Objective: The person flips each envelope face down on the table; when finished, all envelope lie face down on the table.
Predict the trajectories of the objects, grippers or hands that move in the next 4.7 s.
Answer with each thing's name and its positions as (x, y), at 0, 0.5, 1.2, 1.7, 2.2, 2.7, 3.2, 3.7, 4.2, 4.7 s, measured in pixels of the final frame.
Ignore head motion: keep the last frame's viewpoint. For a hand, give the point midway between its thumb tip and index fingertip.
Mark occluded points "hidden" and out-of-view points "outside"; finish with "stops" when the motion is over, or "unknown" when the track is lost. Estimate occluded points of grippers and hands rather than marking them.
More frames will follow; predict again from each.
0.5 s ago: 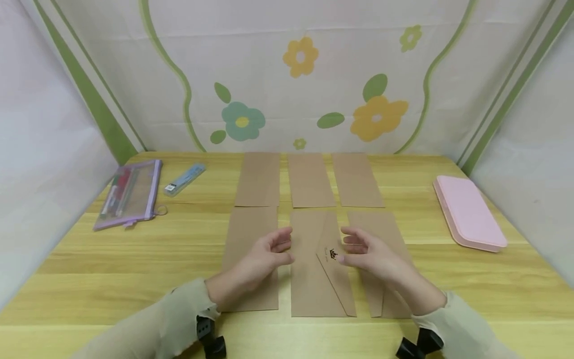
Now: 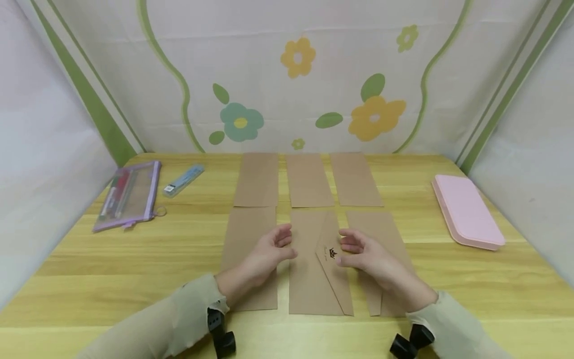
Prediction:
brown paper envelope: (317, 260) (318, 260) (301, 256) (289, 251) (300, 250) (304, 248) (305, 247) (309, 244) (315, 237) (317, 234)
left hand: (294, 241) (292, 239) (277, 230) (275, 216) (296, 209) (303, 208) (302, 207) (304, 216) (303, 220) (289, 224)
right hand: (338, 247) (338, 248) (317, 249) (299, 246) (299, 244) (302, 248) (301, 240) (313, 241) (328, 228) (339, 224)

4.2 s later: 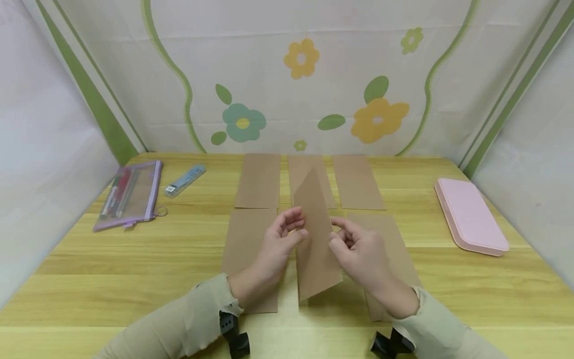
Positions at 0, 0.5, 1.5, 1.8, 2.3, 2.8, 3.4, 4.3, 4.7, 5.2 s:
brown paper envelope: (317, 239) (319, 237) (313, 255) stops
left hand: (305, 222) (290, 226) (286, 243) (291, 247) (293, 246) (291, 238) (323, 221) (365, 238) (359, 230) (355, 233)
right hand: (330, 231) (342, 227) (337, 256) (340, 260) (339, 262) (348, 254) (387, 232) (405, 249) (405, 248) (398, 245)

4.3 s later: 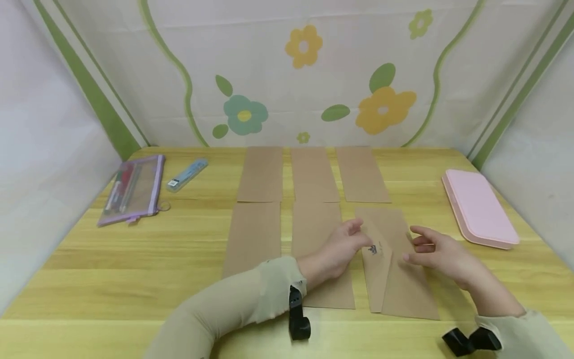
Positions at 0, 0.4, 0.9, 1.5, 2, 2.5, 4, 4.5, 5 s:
brown paper envelope: (392, 260) (392, 260) (384, 255) (367, 249) (360, 246) (369, 243) (383, 239) (397, 228) (399, 228)
left hand: (370, 233) (364, 225) (360, 228) (344, 222) (350, 211) (366, 207) (381, 216) (369, 224) (364, 224)
right hand: (410, 244) (410, 243) (404, 240) (382, 235) (368, 236) (371, 235) (398, 227) (431, 219) (434, 219)

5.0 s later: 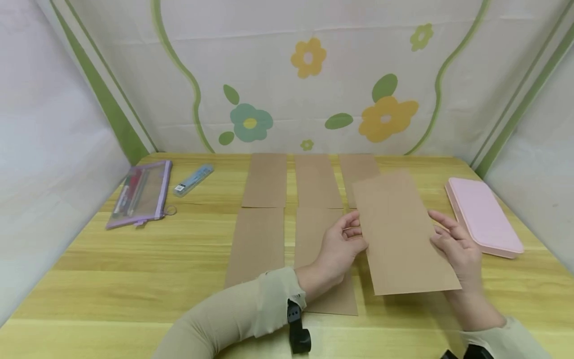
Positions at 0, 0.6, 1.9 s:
brown paper envelope: (401, 233) (397, 250) (389, 260)
left hand: (366, 229) (367, 241) (364, 269)
right hand: (436, 225) (420, 239) (410, 253)

